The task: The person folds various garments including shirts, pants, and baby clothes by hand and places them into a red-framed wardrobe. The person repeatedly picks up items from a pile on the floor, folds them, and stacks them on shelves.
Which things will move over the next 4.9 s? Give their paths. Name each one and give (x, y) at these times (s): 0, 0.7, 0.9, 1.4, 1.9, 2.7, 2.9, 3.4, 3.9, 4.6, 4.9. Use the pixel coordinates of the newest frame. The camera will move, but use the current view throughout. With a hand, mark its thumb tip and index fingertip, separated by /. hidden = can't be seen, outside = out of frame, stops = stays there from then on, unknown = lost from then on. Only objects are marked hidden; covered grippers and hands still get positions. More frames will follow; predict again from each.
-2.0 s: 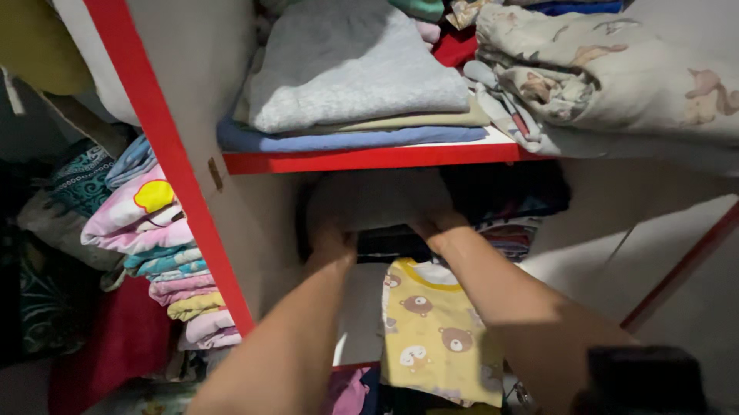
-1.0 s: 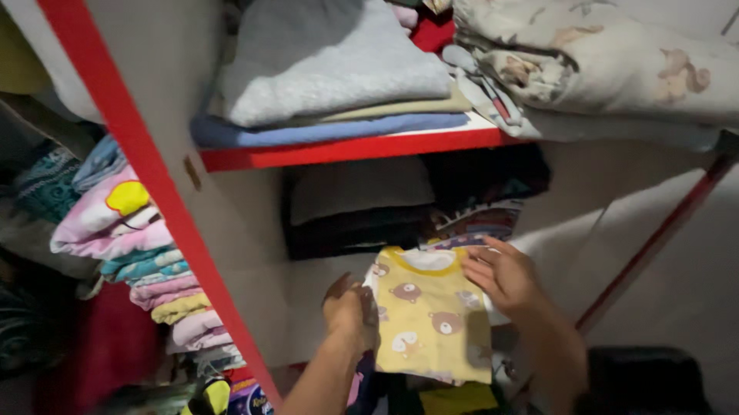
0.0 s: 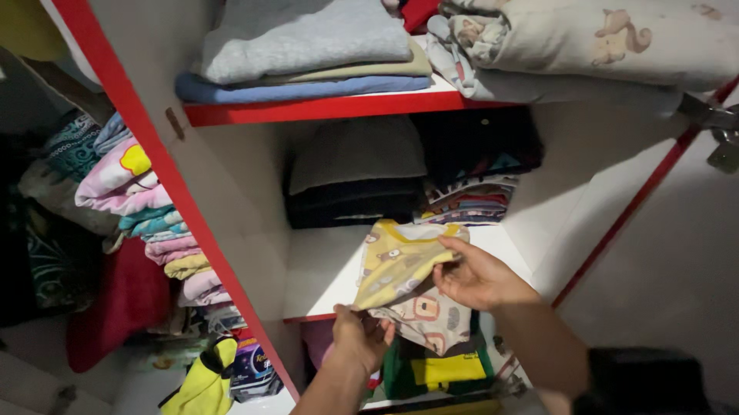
yellow bear-print shirt: (406, 265) (438, 237) (488, 238) (414, 221) (384, 281) (451, 281) (457, 259) (468, 256) (442, 247) (434, 246) (434, 246)
beige animal-print garment: (427, 316) (397, 299) (366, 285) (379, 312) (322, 312) (416, 330) (405, 306) (419, 290) (383, 278) stops
left hand: (344, 303)/(371, 305) (386, 281)/(386, 280) (345, 280)/(353, 281) (347, 273)/(346, 281) (347, 267)/(355, 279) (417, 272)/(423, 274) (418, 263)/(411, 254) (407, 262)/(392, 242) (451, 276)/(450, 257) outside outside
right hand: (440, 241)/(434, 252) (459, 233)/(443, 232) (509, 227)/(487, 232) (436, 213)/(405, 218) (411, 278)/(417, 264) (486, 280)/(474, 280) (495, 273)/(485, 268) (510, 263)/(535, 248) (506, 287)/(500, 282) outside outside

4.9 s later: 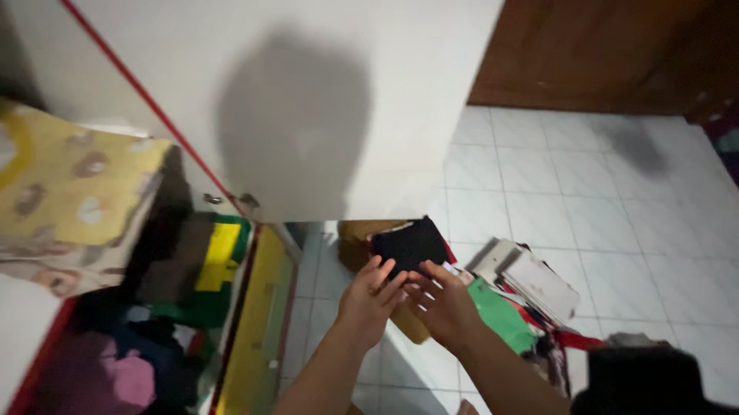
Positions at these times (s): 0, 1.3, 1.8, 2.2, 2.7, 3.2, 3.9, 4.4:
black folded garment: (411, 246) (411, 246) (445, 229) (444, 220) (453, 214) (446, 229) (376, 283) (118, 258)
stack of red and striped clothes: (446, 254) (446, 254) (434, 254) (433, 248) (440, 247) (416, 240) (327, 319) outside
pale pink printed garment: hidden hidden hidden hidden hidden hidden (310, 247) outside
left hand: (376, 272)/(378, 258) (408, 280)/(411, 283) (428, 248)/(409, 260) (432, 237)/(424, 247) (450, 236)/(415, 252) (444, 261)/(433, 269) (372, 317)/(343, 312) (193, 321)/(143, 284)
right hand: (432, 265)/(424, 268) (461, 284)/(452, 303) (463, 245)/(452, 263) (462, 247)/(453, 244) (482, 230)/(461, 238) (476, 255)/(454, 257) (400, 282)/(379, 281) (254, 234)/(208, 225)

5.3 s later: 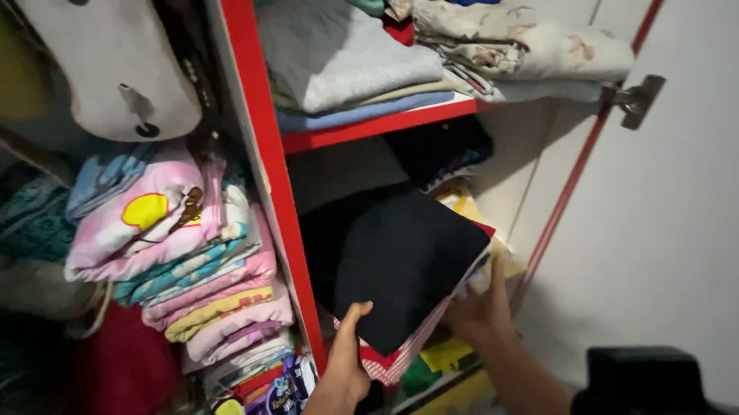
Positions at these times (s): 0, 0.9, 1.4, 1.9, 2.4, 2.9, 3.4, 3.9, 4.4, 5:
black folded garment: (393, 263) (407, 258) (413, 245) (410, 254) (401, 243) (399, 250) (448, 250) (532, 127) outside (371, 28)
stack of red and striped clothes: (410, 346) (465, 313) (450, 293) (469, 293) (500, 295) (654, 304) stops
left hand: (369, 305)/(373, 315) (352, 274)/(359, 293) (350, 253)/(355, 264) (383, 276)/(353, 247) (411, 298)/(421, 244) (394, 315)/(370, 288) (379, 280)/(411, 265) (444, 129)/(439, 125) outside (307, 15)/outside
right hand: (500, 260)/(461, 274) (495, 217)/(454, 247) (488, 218)/(452, 239) (498, 248)/(498, 244) (486, 249)/(470, 269) (425, 241)/(405, 242) (519, 212)/(482, 199) (642, 79)/(590, 85) (482, 1)/outside (428, 18)/outside

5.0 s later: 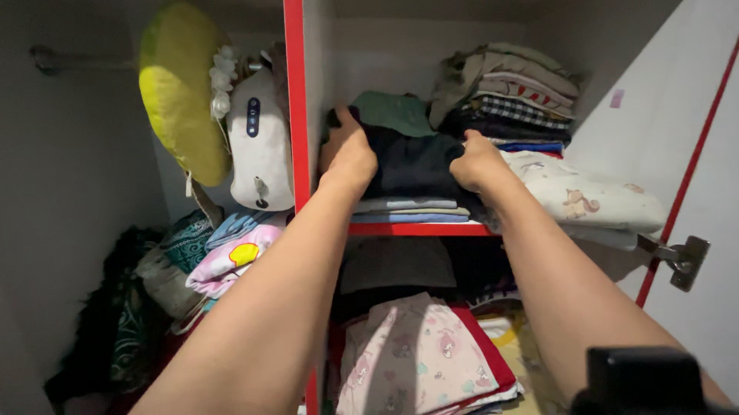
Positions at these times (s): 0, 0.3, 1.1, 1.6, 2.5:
stack of red and striped clothes: (479, 363) (479, 363) (469, 385) (472, 386) (395, 408)
pale pink printed garment: (413, 355) (413, 355) (413, 355) (413, 355) (401, 341)
left hand: (359, 153)/(335, 103) (360, 174)/(352, 119) outside/(423, 372) (413, 414)/(420, 370) outside
right hand: (458, 161)/(469, 131) (471, 159)/(472, 136) outside/(480, 402) outside/(452, 414) (428, 350)/(417, 342)

